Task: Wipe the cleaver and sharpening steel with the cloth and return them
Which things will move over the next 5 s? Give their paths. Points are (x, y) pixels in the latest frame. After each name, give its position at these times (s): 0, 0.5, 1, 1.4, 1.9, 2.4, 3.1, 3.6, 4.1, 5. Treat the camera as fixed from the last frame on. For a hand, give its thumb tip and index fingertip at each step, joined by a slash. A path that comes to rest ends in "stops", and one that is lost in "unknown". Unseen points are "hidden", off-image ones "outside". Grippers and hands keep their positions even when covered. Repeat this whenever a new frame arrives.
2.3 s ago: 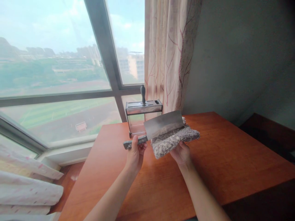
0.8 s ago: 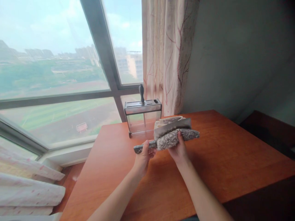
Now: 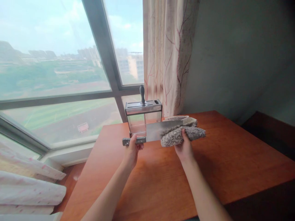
steel cleaver with dark handle: (156, 131) (152, 131) (149, 135) (153, 130) (166, 129) (164, 128) (164, 129) (158, 129) (167, 131) (166, 129)
fluffy gray cloth: (182, 133) (178, 132) (175, 143) (181, 135) (173, 137) (173, 136) (162, 142) (158, 145) (162, 141) (171, 138)
left hand: (136, 135)/(142, 140) (134, 135)/(139, 139) (130, 132)/(134, 139) (132, 133)/(137, 138) (151, 143)/(156, 142) (147, 141)/(155, 142) (146, 142)/(146, 133) (141, 139)/(143, 132) (153, 145)/(150, 135) (152, 145)/(156, 144)
right hand: (183, 130)/(181, 126) (171, 136)/(175, 130) (177, 135)/(172, 132) (189, 131)/(181, 127) (178, 134)/(173, 131) (175, 132)/(172, 130) (160, 142)/(159, 135) (154, 145)/(157, 137) (163, 139)/(160, 136) (174, 134)/(167, 132)

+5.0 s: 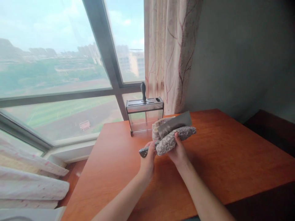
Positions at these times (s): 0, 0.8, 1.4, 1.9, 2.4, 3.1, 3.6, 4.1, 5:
steel cleaver with dark handle: (168, 127) (169, 127) (167, 132) (159, 130) (151, 132) (152, 131) (154, 131) (151, 125) (151, 127)
fluffy gray cloth: (172, 137) (171, 137) (189, 132) (186, 132) (179, 137) (182, 138) hidden hidden (182, 130)
left hand: (154, 143)/(158, 143) (155, 142)/(159, 143) (148, 139)/(154, 141) (143, 137)/(148, 138) (133, 133)/(138, 138) (133, 131)/(139, 135) (137, 131)/(144, 135) (136, 132)/(140, 132) (138, 133)/(141, 132)
right hand: (176, 133)/(169, 131) (168, 135)/(167, 132) (189, 129)/(187, 128) (182, 129)/(182, 127) (175, 135)/(174, 131) (191, 127)/(177, 122) unknown

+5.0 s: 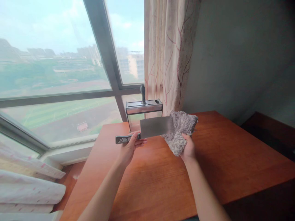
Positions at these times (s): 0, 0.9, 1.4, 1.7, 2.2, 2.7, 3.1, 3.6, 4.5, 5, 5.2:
steel cleaver with dark handle: (150, 128) (147, 130) (149, 130) (151, 128) (133, 144) (153, 130) (130, 144) (152, 130) (154, 131) (145, 142) (138, 146)
fluffy gray cloth: (180, 131) (169, 130) (172, 128) (179, 131) (162, 132) (175, 129) (160, 135) (174, 128) (175, 129) (167, 132) (165, 132)
left hand: (137, 134)/(140, 133) (141, 135)/(145, 135) (140, 135)/(145, 135) (139, 135)/(143, 134) (144, 137)/(147, 139) (143, 137)/(147, 135) (144, 137)/(145, 142) (144, 137)/(148, 136) (144, 139)/(149, 136) (147, 140)/(151, 139) (149, 141)/(151, 145)
right hand: (182, 134)/(180, 130) (160, 143)/(163, 128) (165, 140)/(168, 127) (179, 136)/(180, 131) (156, 147)/(157, 132) (165, 140)/(169, 127) (152, 151)/(152, 135) (165, 140)/(169, 127) (167, 139)/(170, 126) (160, 144)/(161, 130) (155, 148)/(157, 132)

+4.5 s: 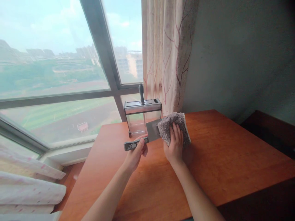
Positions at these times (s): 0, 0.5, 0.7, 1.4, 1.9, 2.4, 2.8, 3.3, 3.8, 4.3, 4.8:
steel cleaver with dark handle: (153, 131) (144, 142) (136, 146) (156, 132) (155, 133) (154, 135) (154, 132) (155, 132) (155, 130) (137, 146) (131, 144)
fluffy gray cloth: (174, 128) (166, 131) (163, 132) (177, 131) (173, 130) (170, 130) (172, 130) (176, 130) (182, 132) (160, 131) (162, 133)
left hand: (143, 139)/(148, 135) (146, 140)/(150, 139) (147, 141)/(150, 145) (149, 143)/(152, 136) (151, 144)/(154, 139) (151, 144)/(154, 139) (151, 143)/(153, 136) (150, 144)/(153, 137) (147, 140)/(150, 135) (149, 143)/(150, 142) (143, 140)/(146, 144)
right hand: (166, 138)/(169, 126) (159, 144)/(160, 129) (154, 147)/(156, 131) (169, 138)/(173, 125) (164, 141)/(169, 127) (162, 142)/(166, 128) (165, 141)/(169, 127) (170, 138)/(173, 125) (183, 135)/(185, 129) (154, 148)/(153, 133) (154, 149)/(151, 134)

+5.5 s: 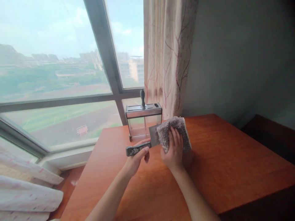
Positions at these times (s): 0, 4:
fluffy gray cloth: (174, 134) (167, 157)
left hand: (147, 148)/(151, 141) (140, 141)/(143, 145)
right hand: (164, 145)/(168, 131) (175, 144)/(173, 143)

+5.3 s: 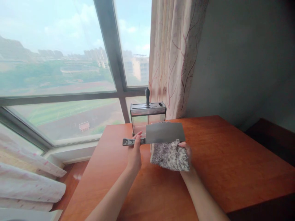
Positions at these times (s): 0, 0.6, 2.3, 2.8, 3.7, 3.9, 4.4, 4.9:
steel cleaver with dark handle: (157, 134) (163, 137) (149, 136) (147, 136) (146, 138) (146, 143) (145, 151) (146, 156)
fluffy gray cloth: (171, 155) (161, 158) (169, 154) (186, 137) (173, 151) (176, 159) (164, 159) hidden
left hand: (139, 137)/(141, 133) (146, 139)/(147, 134) (129, 132)/(134, 136) (131, 132)/(133, 137) (130, 131)/(133, 136) (132, 131)/(135, 137) (136, 130)/(138, 137) (133, 130)/(136, 138)
right hand: (178, 143)/(174, 143) (169, 150)/(165, 150) (176, 138)/(165, 141) (192, 139)/(186, 134) (170, 138)/(169, 135) (168, 143)/(163, 144) (158, 142)/(154, 141) unknown

